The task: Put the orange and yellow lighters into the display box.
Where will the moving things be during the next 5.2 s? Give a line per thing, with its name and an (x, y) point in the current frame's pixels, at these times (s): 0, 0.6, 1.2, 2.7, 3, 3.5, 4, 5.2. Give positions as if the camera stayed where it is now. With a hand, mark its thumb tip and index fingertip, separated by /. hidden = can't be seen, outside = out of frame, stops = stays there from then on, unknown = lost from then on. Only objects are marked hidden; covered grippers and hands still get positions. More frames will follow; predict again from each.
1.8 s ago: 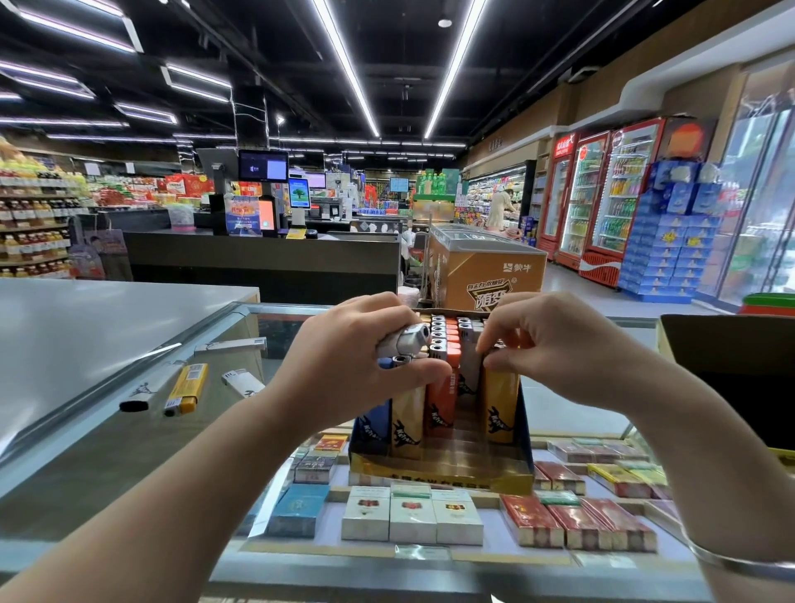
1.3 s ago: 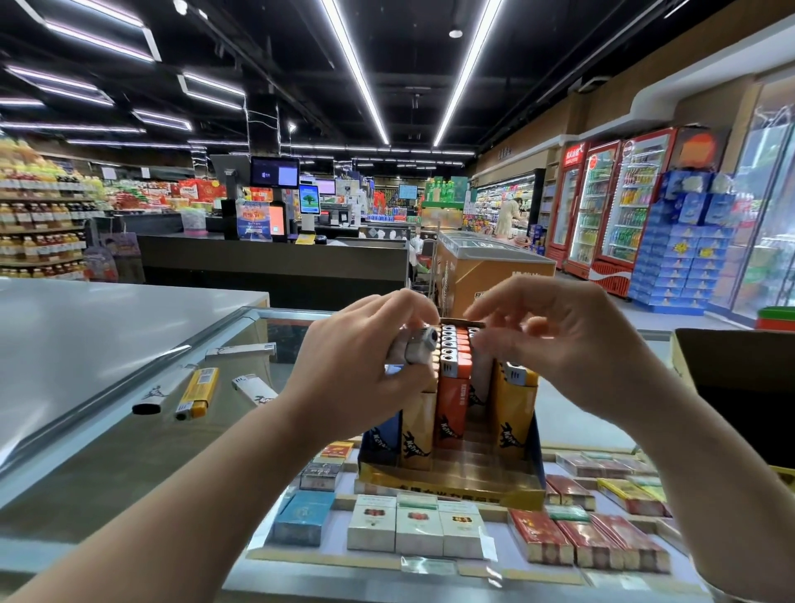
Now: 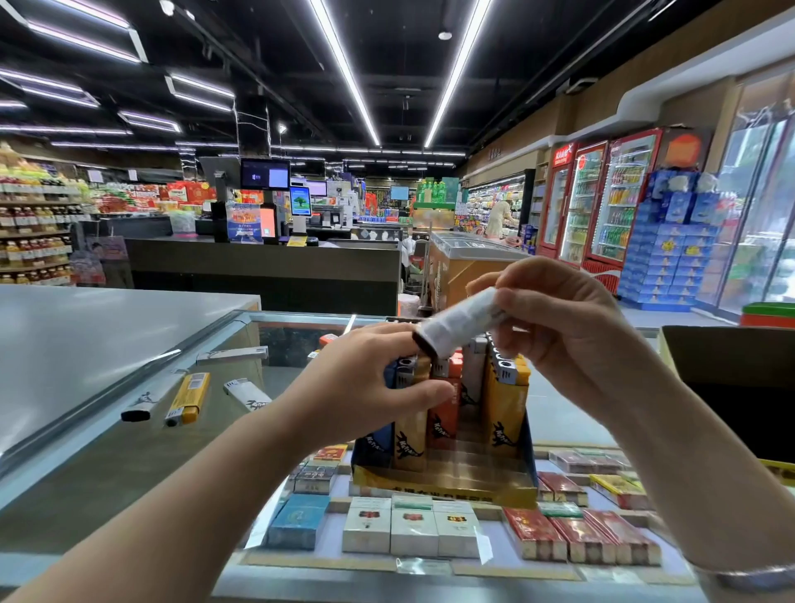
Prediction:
white lighter: (462, 322) (498, 324) (475, 376) (467, 386) stops
white lighter: (232, 354) (232, 354) (232, 354) (232, 354) (232, 354) (232, 354) (235, 358) (262, 344)
yellow lighter with barcode: (188, 398) (188, 398) (188, 398) (188, 398) hidden hidden hidden (252, 340)
left hand: (460, 386)/(457, 360) (453, 395)/(459, 352) (451, 394)/(458, 354) (351, 315)/(362, 296) (279, 374)/(247, 339) (264, 394)/(249, 376) (224, 365)/(219, 347) (243, 351)/(243, 342)
right hand: (500, 306)/(503, 297) (501, 296)/(514, 277) (457, 343)/(453, 333) (460, 345)/(450, 345) stops

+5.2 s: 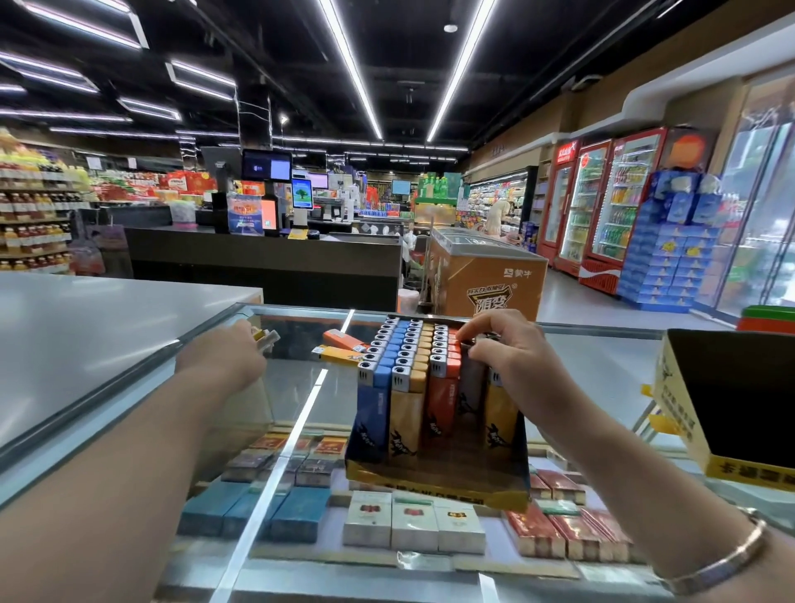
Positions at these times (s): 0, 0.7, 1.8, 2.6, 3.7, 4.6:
white lighter: (268, 339) (291, 348) (459, 294) (463, 330) (492, 321) (470, 398)
white lighter: hidden (289, 360) (346, 295) (390, 329) stops
white lighter: hidden hidden (334, 311) (377, 341) stops
yellow lighter with barcode: (258, 336) (279, 339) (325, 280) (381, 314) stops
left hand: (247, 345)/(247, 336) (283, 369)/(279, 347) (401, 298)/(364, 281) (411, 343)/(398, 321) (412, 345)/(402, 324) (418, 345)/(401, 321)
right hand: (467, 343)/(452, 343) (464, 338)/(457, 340) (469, 307)/(464, 281) (468, 336)/(447, 309) (484, 305)/(487, 276) (455, 351)/(445, 350)

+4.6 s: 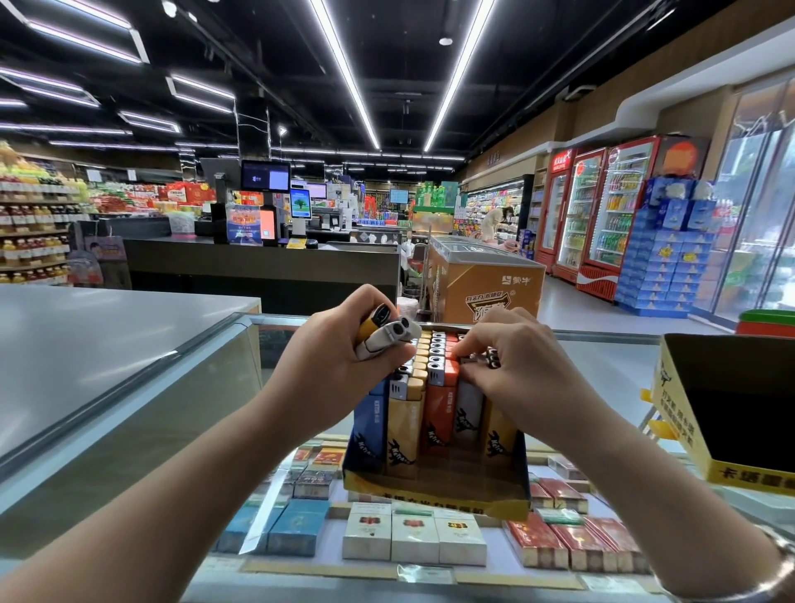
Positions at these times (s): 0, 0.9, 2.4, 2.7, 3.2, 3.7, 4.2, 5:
white lighter: (388, 336) (487, 308) (471, 405) (468, 411) (468, 411) (468, 411) hidden hidden
white lighter: (371, 349) (372, 330) (395, 341) (402, 342) (428, 360) (484, 322) (472, 397) (475, 415)
yellow lighter with barcode: (373, 323) (357, 314) (375, 337) (380, 339) (401, 363) (389, 361) (386, 354) (395, 362)
left hand: (415, 351)/(398, 328) (423, 335)/(399, 302) (429, 344)/(407, 338) (439, 356)/(416, 339) (462, 374)/(412, 345) (448, 383)/(426, 359) (443, 394)/(424, 372) (457, 381)/(423, 372)
right hand: (452, 357)/(443, 356) (511, 283)/(514, 271) (451, 367)/(451, 360) (454, 363)/(463, 368) (414, 382)/(412, 359) (511, 297)/(511, 281) (456, 359)/(445, 347) (447, 377)/(451, 371)

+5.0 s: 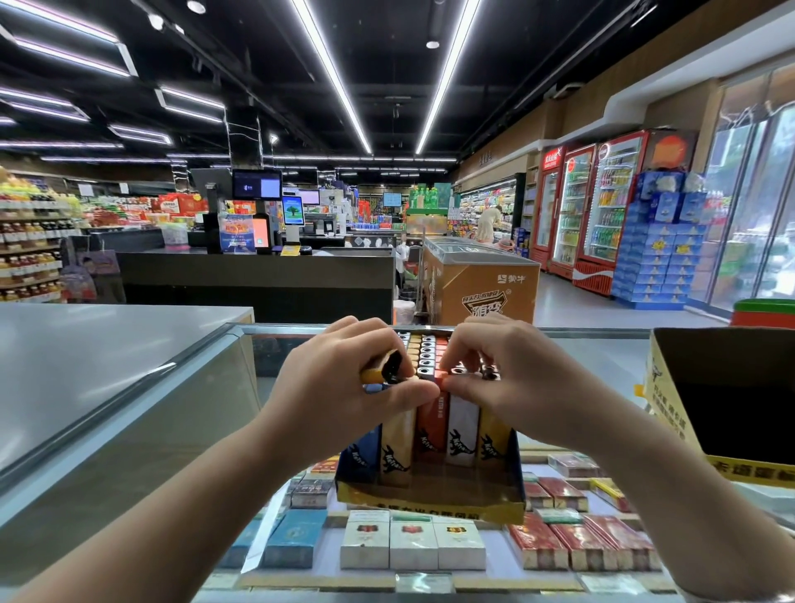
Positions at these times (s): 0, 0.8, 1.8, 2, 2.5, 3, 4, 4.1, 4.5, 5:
white lighter: (463, 420) (472, 406) stops
yellow lighter with barcode: (380, 369) (420, 331) (478, 393) (490, 418) (495, 423) (495, 423) (502, 423) stops
yellow lighter: hidden hidden hidden hidden hidden hidden (352, 374) (352, 374) (325, 374) (292, 374)
lighter display box: (430, 481) (430, 481) (430, 481) (430, 481) (430, 481) (430, 481) (448, 468) (450, 467) (449, 458) (449, 460)
left hand: (442, 387)/(410, 378) (440, 369)/(413, 312) (436, 424)/(447, 361) (437, 424)/(447, 361) (438, 420)/(445, 363) (436, 419)/(444, 362) (339, 358)/(352, 343) (355, 372)/(364, 350) (377, 373)/(379, 361) (365, 375)/(378, 372)
right hand: (435, 382)/(438, 376) (446, 335)/(456, 319) (469, 374)/(478, 349) (465, 400)/(474, 376) (468, 401)/(475, 382) (468, 401)/(484, 380) (468, 412)/(442, 342) (471, 409)/(442, 344) stops

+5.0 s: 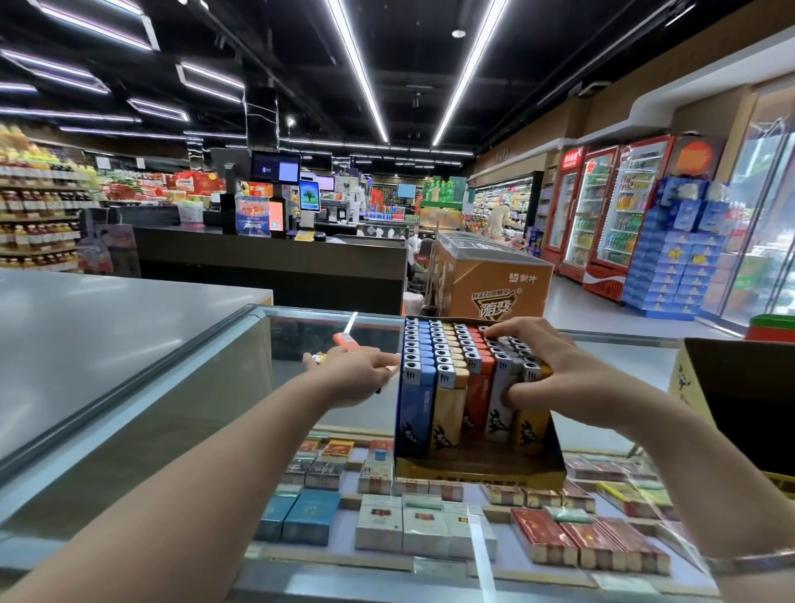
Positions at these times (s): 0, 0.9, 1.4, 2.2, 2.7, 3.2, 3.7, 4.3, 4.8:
orange lighter: (344, 341) (344, 341) (344, 341) (381, 363) (460, 280) (583, 316) (536, 322) (498, 376) (480, 407)
yellow lighter: (319, 358) (351, 356) (359, 337) (365, 352) (384, 291) (458, 331) (439, 332) (426, 334) (429, 330)
left hand: (389, 364)/(401, 362) (351, 374)/(351, 355) (356, 342)/(354, 339) (367, 369)/(352, 365) (427, 311)/(397, 309) (487, 339)/(455, 322) (461, 336)/(433, 351) (447, 337)/(428, 365) (461, 336)/(434, 357)
right hand: (505, 402)/(474, 338) (497, 399)/(476, 336) (504, 401)/(479, 341) (505, 400)/(478, 340) (491, 387)/(476, 326) (517, 327)/(501, 308) (539, 303)/(552, 287) (483, 365)/(473, 334) (465, 386)/(454, 363)

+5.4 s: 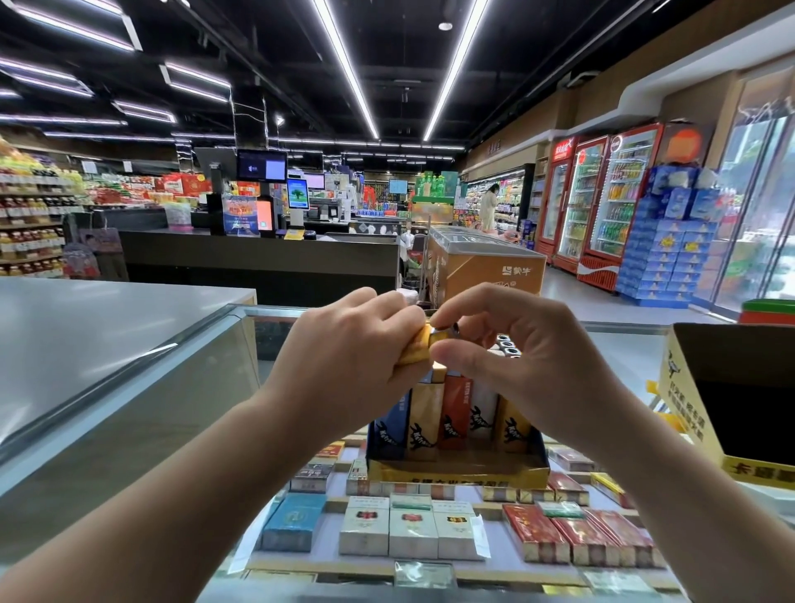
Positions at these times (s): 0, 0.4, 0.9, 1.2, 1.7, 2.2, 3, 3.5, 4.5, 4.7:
yellow lighter: (422, 343) (480, 315) (501, 373) (523, 402) (521, 408) (523, 416) stops
white lighter: (406, 296) (409, 321) (413, 357) (441, 382) (452, 376) (451, 366) (501, 376) (486, 400) stops
left hand: (441, 349)/(409, 343) (402, 339)/(427, 315) (403, 379)/(434, 329) (441, 378)/(473, 366) (455, 376)/(475, 330) (459, 373)/(460, 301) (471, 398)/(461, 322) (462, 395)/(472, 337) (462, 394)/(466, 341) (469, 385)/(459, 322)
right hand: (426, 355)/(426, 334) (512, 291)/(511, 289) (511, 338)/(503, 329) (514, 374)/(496, 364) (503, 384)/(490, 378) (493, 346)/(487, 325) (478, 345)/(470, 323) (466, 377)/(464, 358) (501, 399)/(481, 349) (503, 418)/(481, 328)

